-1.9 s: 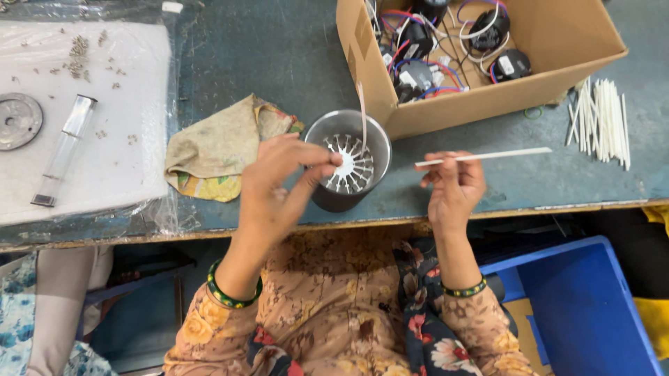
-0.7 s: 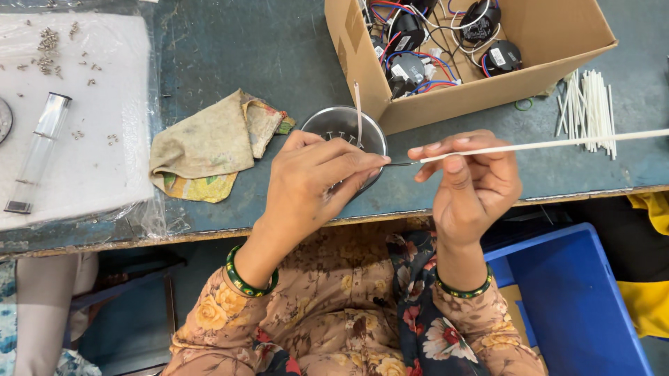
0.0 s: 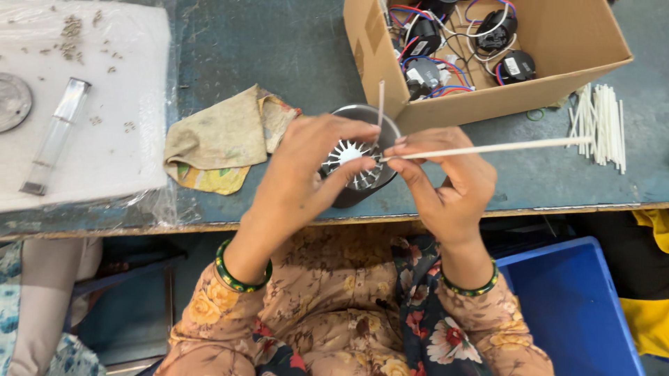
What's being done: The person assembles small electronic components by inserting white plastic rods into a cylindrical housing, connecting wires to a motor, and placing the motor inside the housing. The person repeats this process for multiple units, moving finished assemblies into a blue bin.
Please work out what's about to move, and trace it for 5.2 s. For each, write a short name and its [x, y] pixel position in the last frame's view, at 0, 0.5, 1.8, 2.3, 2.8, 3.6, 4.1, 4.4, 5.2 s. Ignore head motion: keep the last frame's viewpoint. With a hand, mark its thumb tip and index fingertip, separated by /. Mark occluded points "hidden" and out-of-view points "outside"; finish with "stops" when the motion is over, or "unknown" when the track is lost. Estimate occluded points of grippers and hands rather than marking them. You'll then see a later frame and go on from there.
white plastic sleeve rod: [488, 148] [372, 119] [342, 153] [352, 127] [355, 135] [350, 138] stops
round black motor with wires: [494, 29] [494, 29] [494, 29] [494, 29] [494, 29] [494, 29] [494, 29] [497, 27] [487, 97]
left hand: [370, 165]/[369, 131] [348, 154]/[358, 116] [340, 164]/[332, 158] [349, 164]/[336, 136] [342, 149]/[347, 137] [267, 172]/[261, 159] [287, 181]/[285, 175] [294, 181]/[291, 177] [301, 181]/[298, 179]
right hand: [392, 156]/[402, 149] [352, 152]/[350, 135] [387, 189]/[391, 179] [384, 188]/[387, 185] [384, 190]/[386, 185] [431, 165]/[417, 170] [465, 69]/[468, 42] [481, 60]/[478, 56] unknown

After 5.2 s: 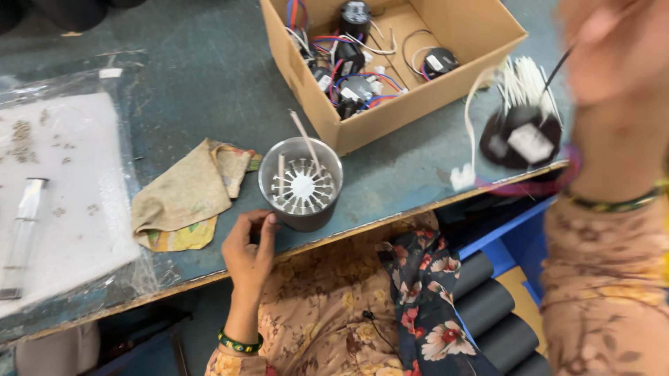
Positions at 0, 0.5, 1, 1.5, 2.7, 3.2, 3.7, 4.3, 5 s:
white plastic sleeve rod: [305, 139] [305, 139] [305, 139] [305, 139] [305, 139] [305, 139] [305, 139] [357, 153] [337, 157]
round black motor with wires: [423, 96] [430, 129] [431, 128] [438, 132] [440, 161] [438, 162] [437, 162] [442, 160] hidden
left hand: [271, 216]/[268, 214] [269, 217]/[266, 216] [265, 217]/[262, 217] [225, 204]/[227, 203] [459, 352]/[485, 325] [398, 349]/[413, 341] [279, 128]/[282, 124] [364, 159]/[357, 151] [359, 161]/[349, 155]

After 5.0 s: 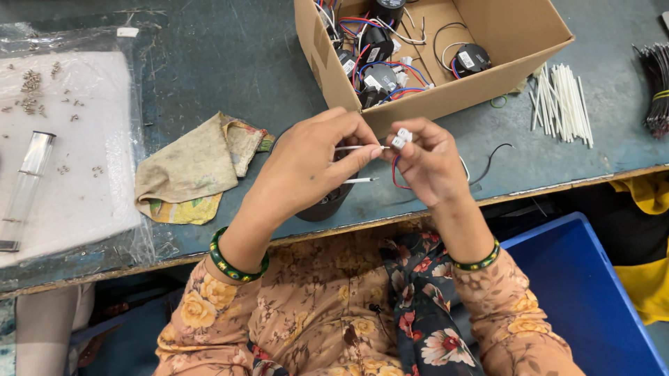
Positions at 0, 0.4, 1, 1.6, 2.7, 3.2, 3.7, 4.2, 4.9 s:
white plastic sleeve rod: [356, 181] [356, 181] [356, 181] hidden [333, 172] [333, 174] [335, 175] [339, 171] [353, 185]
white plastic sleeve rod: [353, 147] [352, 153] [352, 154] [330, 120] stops
left hand: [376, 155]/[367, 147] [374, 160]/[363, 150] [372, 161]/[362, 153] [321, 158]/[312, 143] [342, 173]/[338, 166] [344, 175]/[339, 172] [344, 176]/[341, 172] [333, 175]/[335, 165] [356, 185]/[352, 179]
right hand: [406, 146]/[400, 127] [384, 166]/[394, 149] [380, 167]/[391, 151] [390, 166]/[399, 147] [375, 161]/[376, 153] [370, 166]/[366, 159] [368, 166]/[363, 161] [378, 170]/[374, 152] [384, 177]/[381, 165]

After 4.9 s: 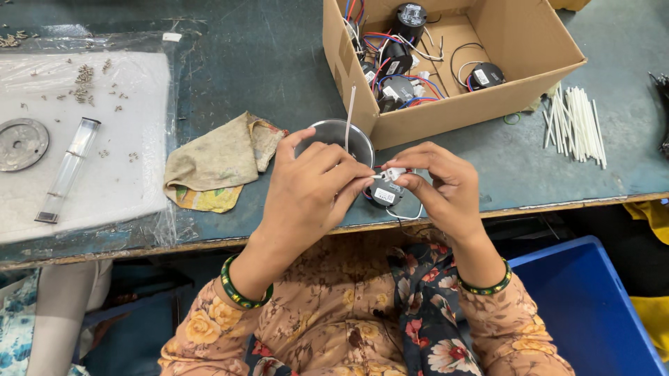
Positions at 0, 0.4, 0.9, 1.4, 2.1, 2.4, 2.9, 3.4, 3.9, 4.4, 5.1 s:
white plastic sleeve rod: [368, 178] [368, 160] stops
white plastic sleeve rod: [349, 117] [349, 117] [375, 142] [371, 166] [377, 169] [378, 169] [379, 164] [384, 162] [385, 162] [380, 170] [370, 157]
left hand: [370, 181]/[367, 175] [341, 146]/[339, 133] [375, 139]/[374, 128] [375, 175]/[373, 167] [377, 175]/[373, 167] [377, 174]/[374, 166] [380, 169]/[375, 160] [375, 165]/[371, 157] [375, 163]/[372, 156] [385, 177]/[379, 169] [367, 165]/[361, 144]
right hand: [396, 177]/[394, 165] [400, 177]/[398, 165] [402, 181]/[397, 169] [402, 175]/[403, 164] [402, 171]/[405, 161] [400, 168]/[404, 161] [399, 169]/[402, 151] [406, 169]/[406, 156] [398, 175]/[402, 162] [391, 176]/[398, 166] [459, 161]/[465, 139]

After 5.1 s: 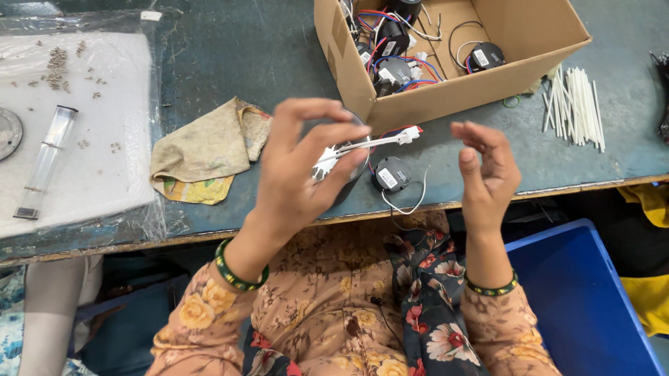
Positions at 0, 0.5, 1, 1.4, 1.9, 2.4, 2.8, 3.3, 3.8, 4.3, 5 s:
round black motor with wires: [391, 174] [391, 174] [391, 174] [391, 174] [391, 174] [391, 174] [391, 174] [391, 174] [391, 174] [501, 222] [519, 194]
left hand: [364, 154]/[358, 132] [376, 266]/[375, 255] [380, 264]/[382, 252] [371, 261]/[373, 249] [372, 261]/[372, 249] [371, 264]/[371, 252] [371, 265]/[371, 253] [375, 267]/[375, 255] [377, 268]/[377, 256] [403, 269]/[408, 253] [464, 228]/[455, 218]
right hand: [459, 147]/[465, 124] [414, 198]/[425, 175] [394, 199]/[401, 165] [394, 200]/[404, 171] [394, 201]/[404, 173] [390, 200]/[403, 176] [392, 197]/[400, 167] [401, 198]/[421, 160] [380, 212]/[390, 201] [536, 201]/[516, 210] [548, 176]/[518, 170]

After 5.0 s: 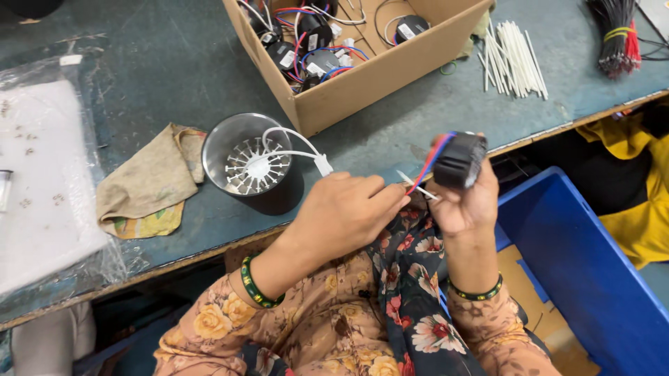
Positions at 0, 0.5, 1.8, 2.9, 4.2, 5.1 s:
round black motor with wires: [459, 160] [413, 165] [367, 200] [355, 178] [249, 166] [256, 150]
left hand: [406, 205]/[396, 197] [397, 222]/[378, 219] [346, 174]/[346, 133] [312, 155]/[302, 131] [264, 188]/[247, 104] [253, 172]/[274, 118]
right hand: [487, 135]/[457, 136] [457, 155]/[443, 145] [425, 172]/[387, 169] [423, 140]/[384, 151] [297, 181]/[296, 154] [318, 145]/[328, 115]

